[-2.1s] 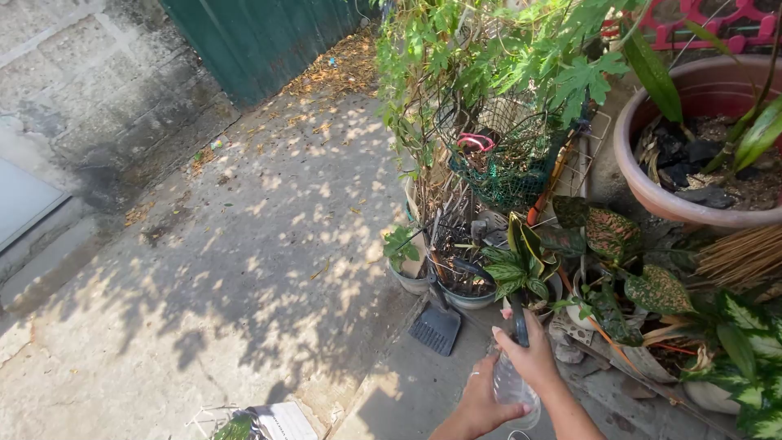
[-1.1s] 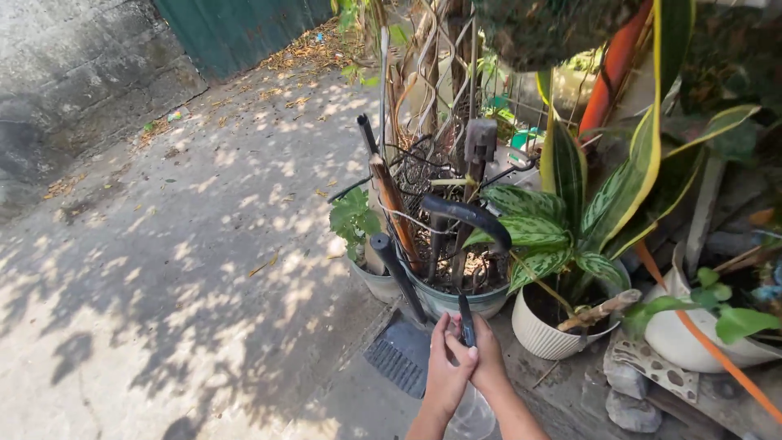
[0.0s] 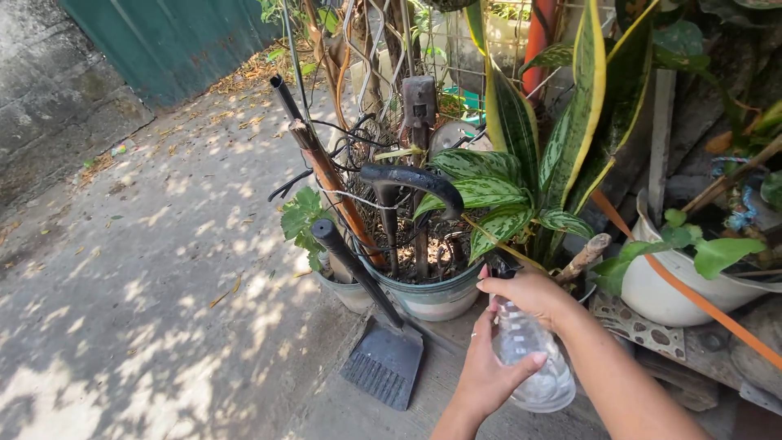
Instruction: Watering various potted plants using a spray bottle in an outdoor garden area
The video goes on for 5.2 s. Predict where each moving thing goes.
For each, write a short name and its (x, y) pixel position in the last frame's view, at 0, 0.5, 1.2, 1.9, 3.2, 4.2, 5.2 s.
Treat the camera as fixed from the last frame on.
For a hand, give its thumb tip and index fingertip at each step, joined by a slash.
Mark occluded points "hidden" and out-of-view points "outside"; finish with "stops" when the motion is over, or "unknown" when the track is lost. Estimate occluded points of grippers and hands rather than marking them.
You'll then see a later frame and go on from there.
clear spray bottle with black trigger: (523, 342) (520, 348) (509, 335) (507, 337) (503, 348) (591, 422) (598, 425)
left hand: (543, 357)/(495, 305) (533, 347)/(511, 317) (527, 339)/(503, 305) (523, 341)/(503, 311) (521, 349)/(499, 316) outside/(574, 391) outside/(581, 395)
right hand: (477, 285)/(508, 282) (474, 293)/(476, 285) (468, 290)/(470, 284) (467, 292)/(467, 287) (462, 296)/(463, 287) (566, 368)/(570, 354) (574, 370)/(578, 362)

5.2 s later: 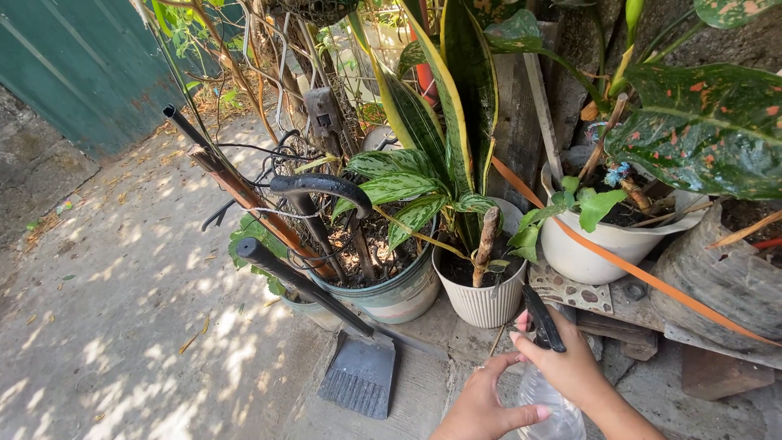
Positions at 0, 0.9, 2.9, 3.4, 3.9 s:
clear spray bottle with black trigger: (545, 385) (598, 364) (352, 365) (358, 377) (369, 386)
right hand: (516, 336)/(519, 328) (582, 311)/(590, 304) (324, 323)/(332, 318) (327, 338)/(332, 332) (335, 347)/(342, 343)

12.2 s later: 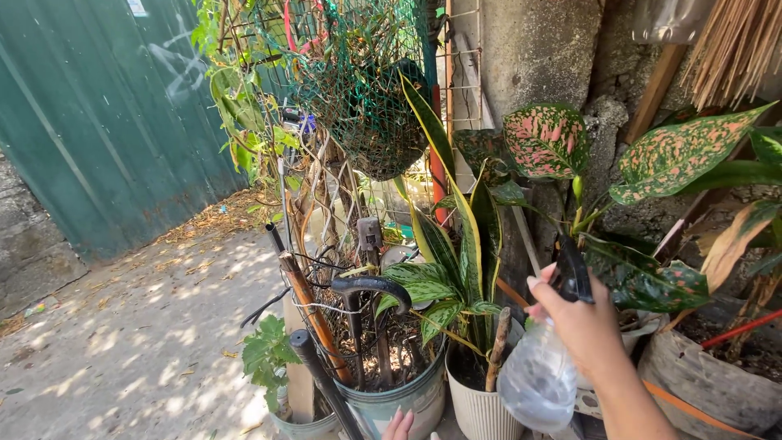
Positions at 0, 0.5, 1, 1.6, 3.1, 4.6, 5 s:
clear spray bottle with black trigger: (547, 354) (597, 404) (597, 409) (581, 410) outside (578, 407) (610, 409)
right hand: (531, 284)/(538, 283) (588, 341)/(588, 343) (582, 355)/(585, 345) (571, 353)/(574, 344) (584, 386)/(589, 383) (573, 349)/(573, 340) (622, 343)/(631, 331)

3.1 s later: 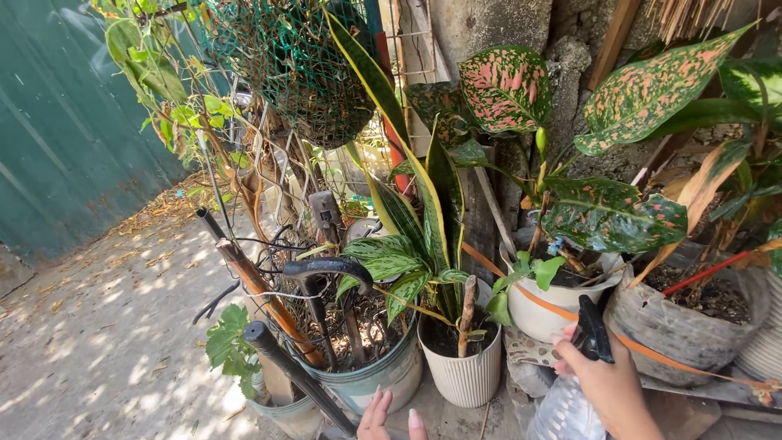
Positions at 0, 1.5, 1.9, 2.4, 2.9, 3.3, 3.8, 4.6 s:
clear spray bottle with black trigger: (574, 394) (548, 366) (579, 366) (594, 368) (602, 374) (491, 355) (600, 430) (588, 439)
left hand: (412, 410)/(385, 394) (414, 409)/(387, 389) (415, 410)/(388, 392) (414, 406)/(387, 389) (413, 407)/(386, 390) (428, 420)/(395, 396) (447, 422)/(415, 393) (454, 424)/(424, 393)
right hand: (556, 339)/(560, 335) (540, 307)/(540, 297) (589, 296)/(599, 282) (614, 292)/(621, 285) (602, 309)/(612, 289) (473, 297)/(491, 273) (582, 377)/(589, 375) (564, 392)/(565, 380)

